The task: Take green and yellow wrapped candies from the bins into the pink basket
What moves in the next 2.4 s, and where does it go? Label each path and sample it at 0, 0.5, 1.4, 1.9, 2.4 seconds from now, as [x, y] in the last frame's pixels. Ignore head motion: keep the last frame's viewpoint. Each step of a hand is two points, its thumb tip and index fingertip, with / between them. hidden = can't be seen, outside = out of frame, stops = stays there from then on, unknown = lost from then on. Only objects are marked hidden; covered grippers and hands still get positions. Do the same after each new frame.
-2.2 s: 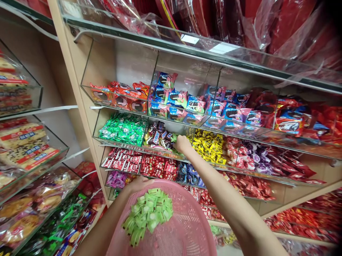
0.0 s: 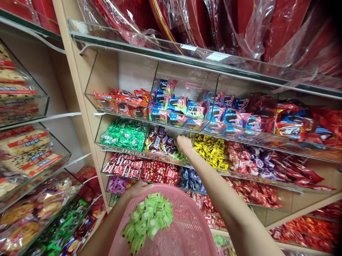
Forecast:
pink plastic basket: [162, 228] [161, 228] [163, 233] [163, 237] [164, 241]
handful of light green candies: hidden hidden [177, 153] [157, 185] hidden
right hand: [176, 141]/[177, 141] [176, 136]/[178, 137] [178, 155]/[178, 153] [160, 191]/[160, 189] [142, 211]/[142, 211]

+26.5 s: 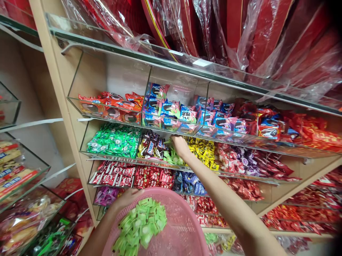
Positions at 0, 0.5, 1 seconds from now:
right hand: [175, 142]/[170, 140] [168, 154]/[166, 152] [166, 149]/[167, 147]

